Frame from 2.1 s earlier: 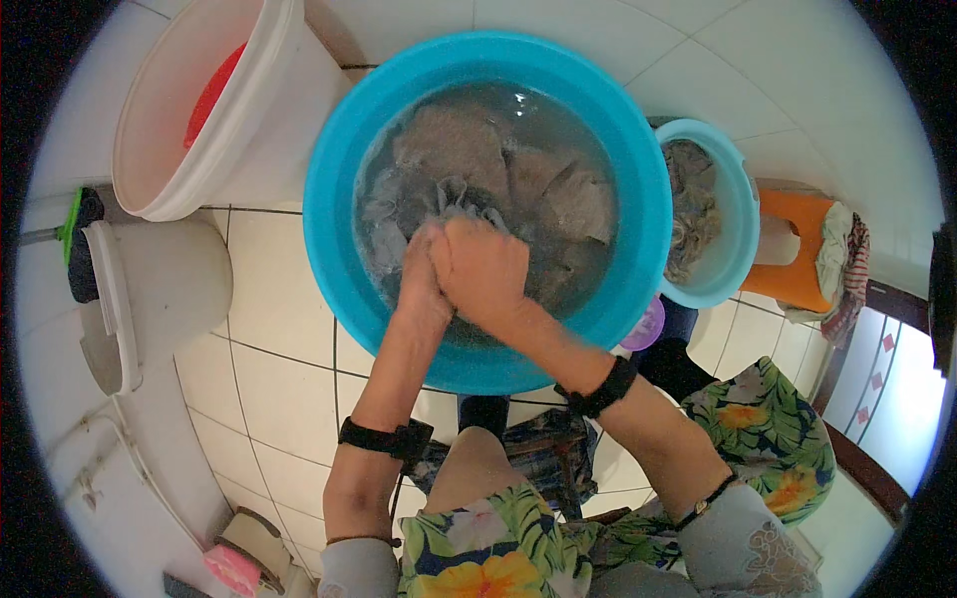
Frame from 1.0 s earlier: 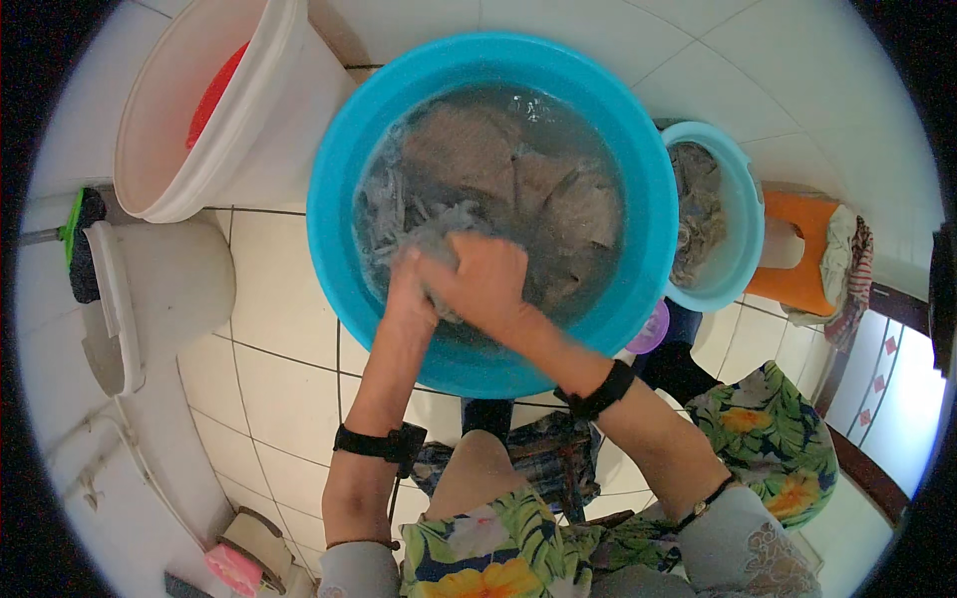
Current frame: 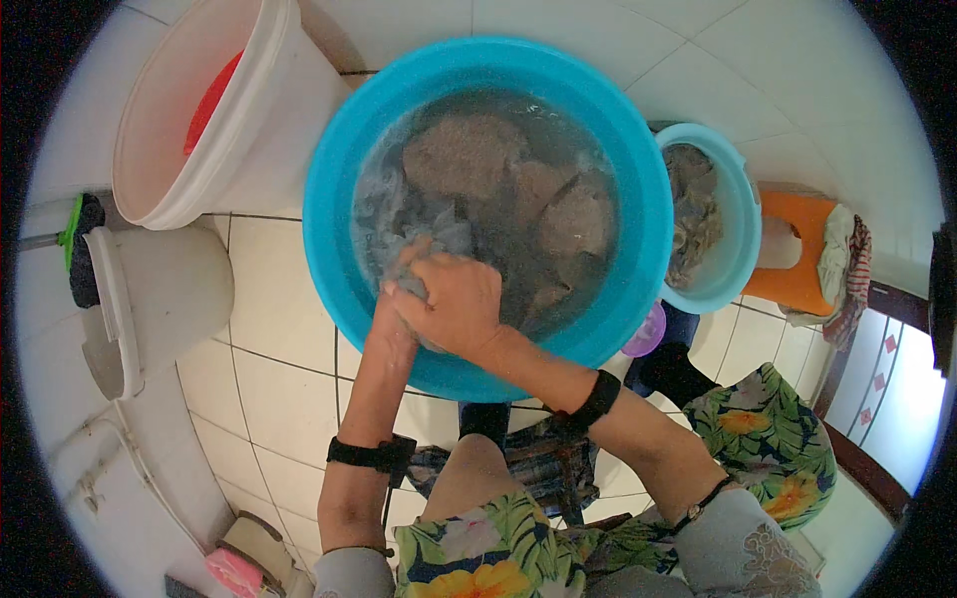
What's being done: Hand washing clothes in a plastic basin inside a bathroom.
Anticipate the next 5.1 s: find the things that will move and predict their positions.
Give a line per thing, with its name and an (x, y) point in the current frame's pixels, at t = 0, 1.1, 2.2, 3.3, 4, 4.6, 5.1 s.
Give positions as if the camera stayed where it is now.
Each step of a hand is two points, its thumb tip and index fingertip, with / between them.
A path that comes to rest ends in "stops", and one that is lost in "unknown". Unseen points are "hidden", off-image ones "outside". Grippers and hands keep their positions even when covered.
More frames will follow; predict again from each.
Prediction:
grey garment: (407, 239) (476, 149) stops
brown garment: (508, 179) (510, 224) (495, 279) (486, 284) (489, 282) (474, 263) (510, 254)
left hand: (415, 253)/(433, 242) (465, 239)/(462, 225) (457, 235)/(461, 231) (442, 239)/(446, 230) (436, 232)/(433, 229) (444, 246)/(444, 233) (448, 261)/(439, 217)
right hand: (399, 294)/(419, 277) (509, 242)/(518, 205) (472, 224)/(488, 235) (445, 230)/(468, 243) (440, 276)/(450, 267) (484, 217)/(500, 225) (565, 189)/(560, 205)

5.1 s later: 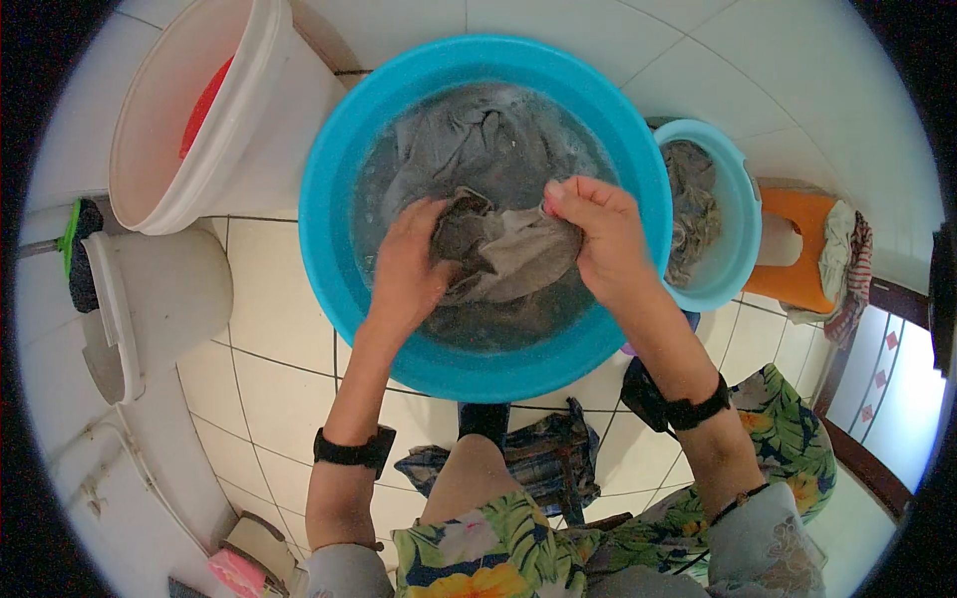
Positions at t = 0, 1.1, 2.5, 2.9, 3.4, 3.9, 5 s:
brown garment: (501, 254) (506, 257) (513, 272) (513, 267) (522, 269) (519, 275) (503, 271)
left hand: (442, 261)/(431, 217) (436, 238)/(427, 231) (420, 243)/(412, 233) (413, 218)/(430, 220) (439, 228)/(450, 223) (422, 225)/(431, 219) (436, 234)/(448, 234)
right hand: (558, 186)/(553, 203) (484, 230)/(490, 211) (485, 231)/(491, 198) (422, 270)/(443, 263) (430, 223)/(456, 239) (450, 233)/(465, 232) (475, 218)/(489, 215)

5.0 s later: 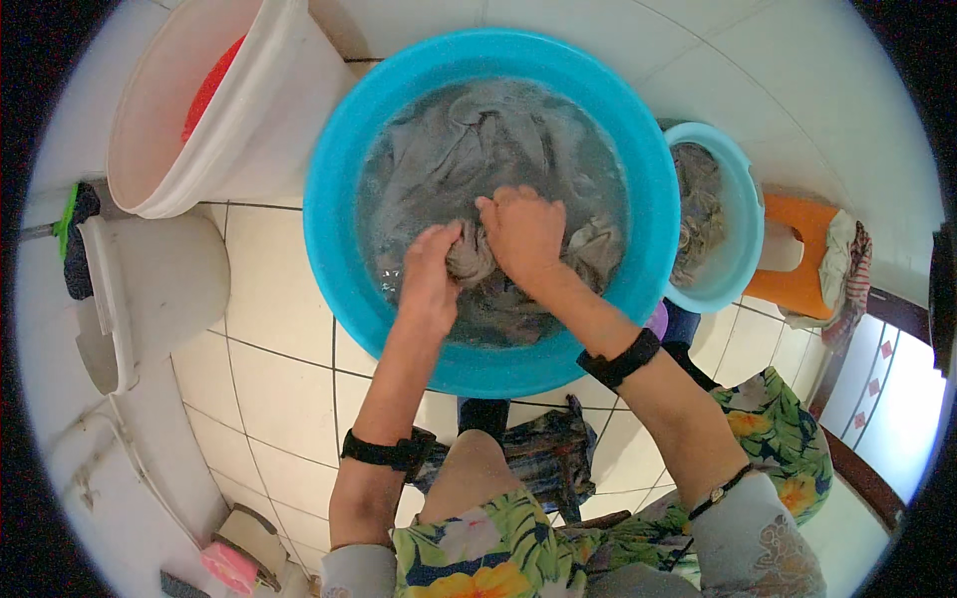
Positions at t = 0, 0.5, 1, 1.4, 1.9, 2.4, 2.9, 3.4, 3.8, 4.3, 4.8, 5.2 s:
brown garment: (508, 266) (515, 260) (531, 266) (509, 277) (513, 265) (476, 259) (473, 245) (523, 239) (486, 249) (467, 246) (474, 254) (478, 255)
left hand: (443, 227)/(454, 227) (432, 207)/(455, 209) (440, 212)/(453, 226) (442, 239)/(440, 239) (433, 216)/(474, 221) (426, 223)/(418, 213) (446, 283)/(432, 240) (423, 263)/(414, 260) (385, 229)/(378, 219) (425, 229)/(415, 218) (435, 211)/(449, 211) (440, 228)/(453, 222)
right hand: (482, 212)/(496, 209) (452, 268)/(470, 251) (439, 249)/(471, 252) (500, 255)/(509, 212) (428, 285)/(450, 277) (470, 215)/(489, 183) (506, 232)/(499, 198) (603, 186)/(571, 176) (552, 283)/(553, 267) (466, 233)/(467, 202) (413, 316)/(442, 306) (447, 229)/(468, 248)

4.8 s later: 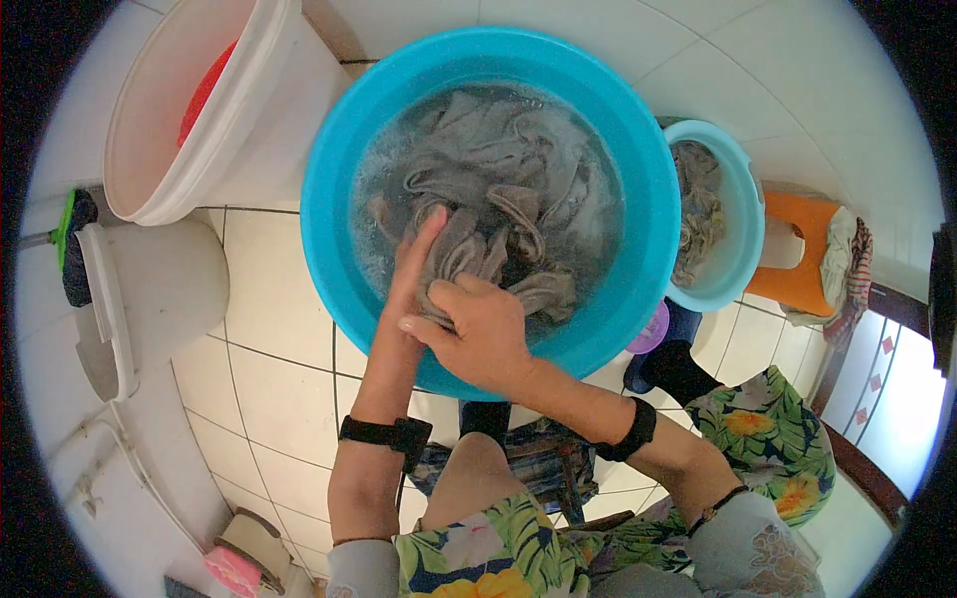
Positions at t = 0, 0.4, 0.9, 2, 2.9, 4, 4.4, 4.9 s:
brown garment: (478, 254) (483, 255) (480, 267) (461, 255) (484, 263) (504, 271) (475, 274) (503, 273)
left hand: (439, 211)/(453, 210) (444, 228)/(456, 222) (445, 232)/(428, 226) (414, 269)/(402, 258) (437, 241)/(454, 235) (450, 250)/(462, 240) (423, 235)/(437, 233) (432, 231)/(452, 226)
right hand: (418, 318)/(446, 308) (451, 229)/(473, 248) (473, 236)/(482, 223) (493, 226)/(508, 200) (425, 257)/(449, 271) (417, 279)/(438, 284) (477, 214)/(498, 202) (403, 310)/(427, 305)

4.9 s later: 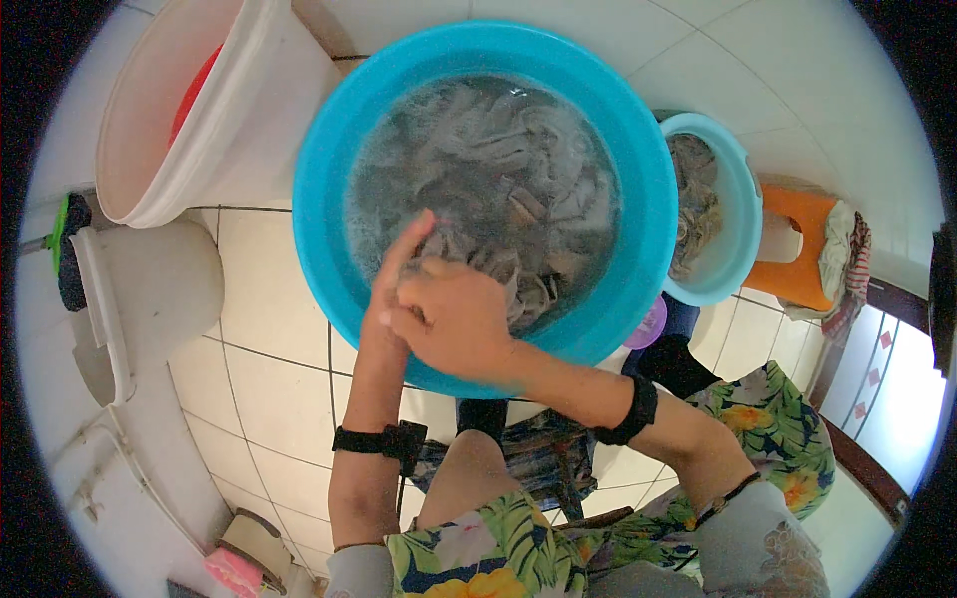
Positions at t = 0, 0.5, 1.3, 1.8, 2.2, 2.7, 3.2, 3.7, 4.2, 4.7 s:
brown garment: (493, 269) (457, 263) (474, 223) (456, 230) (299, 320) (333, 286) (456, 224) (497, 195) (509, 207) (515, 222)
left hand: (421, 227)/(442, 222) (399, 234)/(404, 228) (468, 264)/(442, 225) (417, 245)/(395, 194) (131, 504)/(83, 365) (155, 383)/(142, 287) (328, 279)/(308, 188) (387, 182)/(367, 132) (411, 225)/(393, 208) (415, 197)/(447, 194)
right hand: (392, 309)/(417, 303) (427, 181)/(443, 183) (523, 229)/(542, 229) (479, 233)/(462, 158) (420, 242)/(378, 189) (473, 241)/(470, 225) (620, 220)/(618, 195) (467, 268)/(466, 222) (483, 225)/(484, 203) (406, 300)/(433, 300)

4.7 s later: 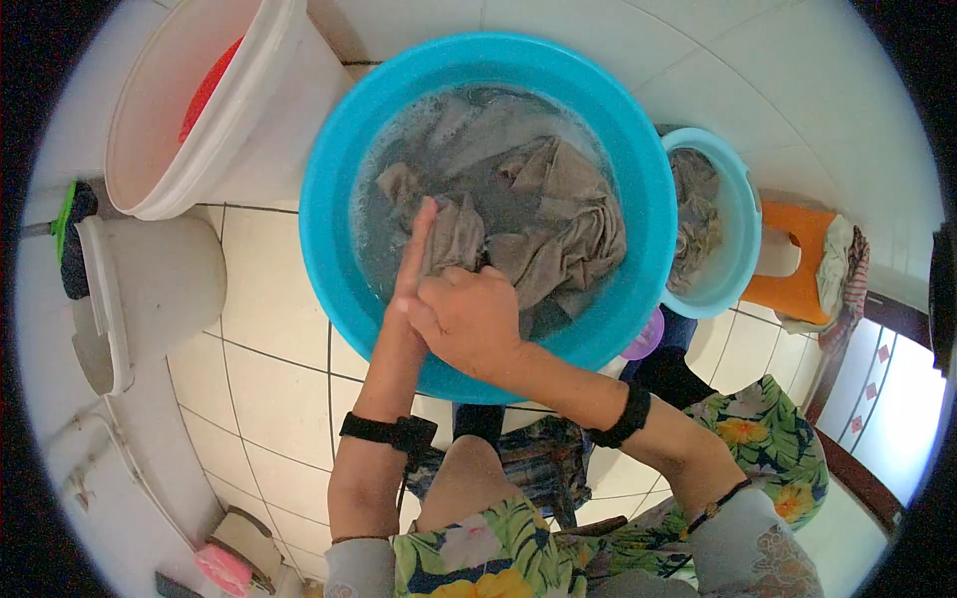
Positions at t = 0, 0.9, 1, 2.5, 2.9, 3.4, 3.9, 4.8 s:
brown garment: (523, 232) (518, 230) (521, 229) (511, 235) (506, 230) (500, 235) (536, 236) (511, 243)
left hand: (427, 203)/(457, 202) (404, 219)/(371, 202) (409, 221)/(380, 206) (406, 243)/(393, 221) (434, 240)/(419, 229) (397, 230)/(389, 215) (413, 221)/(420, 212) (371, 221)/(382, 221)
right hand: (414, 304)/(441, 305) (481, 219)/(494, 193) (482, 223)/(493, 200) (498, 235)/(500, 187) (467, 280)/(462, 214) (502, 214)/(491, 191) (443, 253)/(451, 238) (516, 260)/(522, 243)

